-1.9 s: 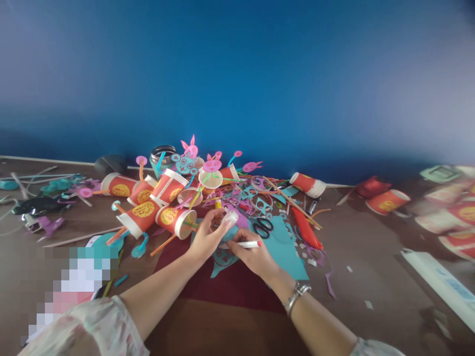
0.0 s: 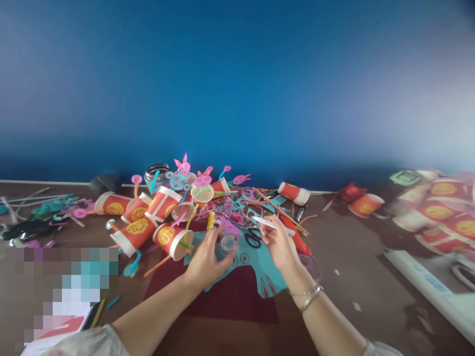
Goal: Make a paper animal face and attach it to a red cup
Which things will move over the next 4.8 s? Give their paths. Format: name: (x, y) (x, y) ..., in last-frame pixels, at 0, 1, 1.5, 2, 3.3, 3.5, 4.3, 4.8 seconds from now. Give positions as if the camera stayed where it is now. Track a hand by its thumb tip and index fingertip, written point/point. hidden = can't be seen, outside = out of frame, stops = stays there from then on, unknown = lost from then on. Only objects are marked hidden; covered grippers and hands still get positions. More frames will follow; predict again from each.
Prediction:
white marker with red tip: (263, 222) (290, 242) (290, 240) (280, 252) (268, 218) hidden hidden hidden
black-handled scissors: (250, 234) (250, 234) (250, 234) (250, 234) (250, 234) (251, 236) (255, 246) (270, 250)
large teal paper sheet with drawings: (254, 261) (258, 266) (254, 264) (254, 264) (254, 259) (253, 258) (244, 256) (243, 256)
pink-purple paper scrap: (231, 228) (231, 228) (231, 228) (231, 228) (231, 228) (231, 228) (233, 233) (249, 233)
left hand: (231, 250)/(226, 228) (236, 257)/(245, 243) (238, 219)/(245, 224) (247, 221)/(250, 222) (258, 295)/(258, 289) (266, 307)/(259, 293) (254, 293)/(252, 293) (253, 294)/(251, 295)
right hand: (273, 216)/(266, 221) (281, 231)/(276, 227) (283, 232)/(273, 226) (270, 244)/(267, 245) (268, 229)/(266, 218) (262, 237)/(255, 227) (264, 254)/(255, 242) (262, 252)/(267, 254)

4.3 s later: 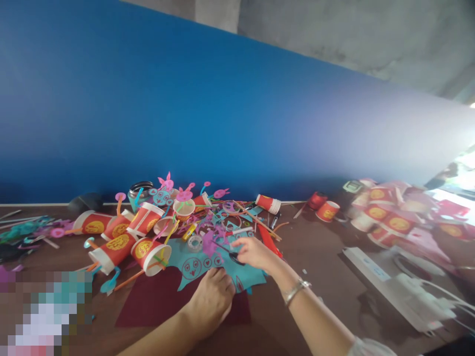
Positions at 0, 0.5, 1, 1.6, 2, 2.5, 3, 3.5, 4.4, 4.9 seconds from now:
black-handled scissors: (233, 254) (244, 256) (252, 259) (265, 270) (270, 331) (250, 316) (254, 315) (255, 299) (253, 273) (249, 272)
pink-purple paper scrap: (211, 242) (223, 240) (229, 234) (232, 232) stops
right hand: (239, 260)/(232, 250) (236, 256)/(241, 259) (244, 259)/(248, 264) (266, 270)/(261, 278) (269, 323)/(262, 335) (249, 309)/(244, 320) (247, 314)/(248, 330) (254, 302)/(260, 315) (259, 277)/(254, 284) (254, 277)/(249, 281)

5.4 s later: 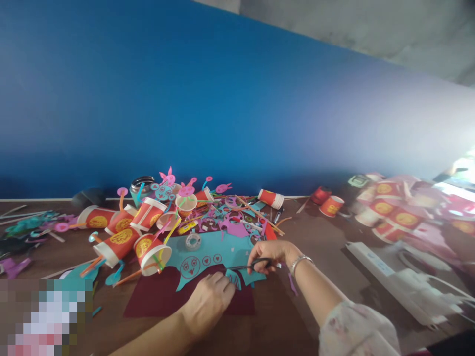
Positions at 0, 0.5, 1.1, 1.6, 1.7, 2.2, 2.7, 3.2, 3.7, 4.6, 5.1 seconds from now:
black-handled scissors: (251, 266) (238, 242) (237, 241) (222, 254) stops
large teal paper sheet with drawings: (219, 253) (235, 244) stops
small teal paper piece with drawn ears: (233, 278) (222, 250) (216, 241) (208, 236) stops
left hand: (229, 294)/(229, 297) (218, 259)/(218, 265) (219, 245)/(212, 255) (210, 237)/(207, 250) (211, 238)/(207, 250) (212, 238)/(207, 251) (212, 238)/(210, 248) (212, 238)/(208, 248) (211, 236)/(209, 246) (214, 238)/(215, 245) (214, 239)/(214, 246)
right hand: (257, 272)/(250, 273) (232, 248)/(233, 241) (225, 246)/(230, 239) (212, 262)/(212, 261) stops

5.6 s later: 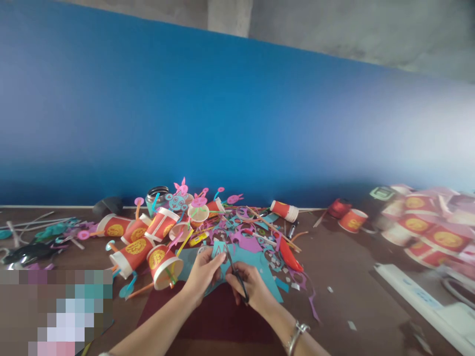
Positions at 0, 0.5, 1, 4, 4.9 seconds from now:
black-handled scissors: (235, 272) (234, 272) (235, 279) (232, 274) (228, 265)
right hand: (224, 275)/(227, 281) (224, 275)/(226, 280) (221, 280)/(228, 272) unknown

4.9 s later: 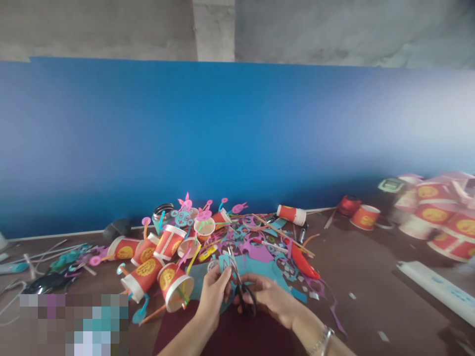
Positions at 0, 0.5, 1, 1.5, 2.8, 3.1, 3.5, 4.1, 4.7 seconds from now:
left hand: (232, 265)/(231, 280) (233, 267)/(230, 277) (233, 267)/(230, 279) (231, 265)/(229, 276) (228, 262)/(227, 273) stops
right hand: (243, 298)/(238, 285) (236, 291)/(238, 285) (236, 286)/(239, 289) (235, 287)/(240, 292) (234, 295)/(237, 296) (237, 293)/(238, 294) (239, 293)/(240, 295) (238, 294)/(241, 298) (235, 292)/(238, 296)

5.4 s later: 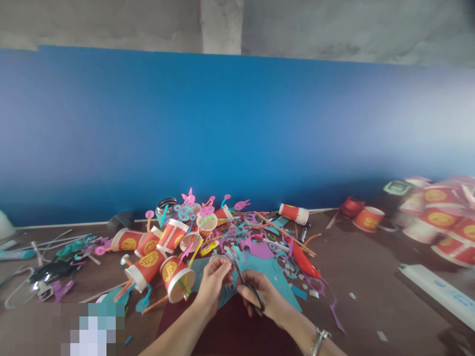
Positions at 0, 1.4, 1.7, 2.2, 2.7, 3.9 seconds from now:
black-handled scissors: (242, 279) (244, 278) (245, 279) (246, 280) (247, 282) (255, 271)
small teal paper piece with drawn ears: (233, 255) (233, 256) (233, 257) (228, 259) (226, 259) (231, 270)
left hand: (232, 260)/(230, 268) (232, 259)/(228, 268) (233, 259)/(228, 268) (231, 261)/(226, 265) (230, 264)/(225, 267) (237, 277)/(239, 265)
right hand: (236, 286)/(239, 290) (238, 286)/(242, 292) (239, 286)/(243, 291) (242, 289)/(246, 294) (244, 292)/(248, 296) (251, 286)/(250, 273)

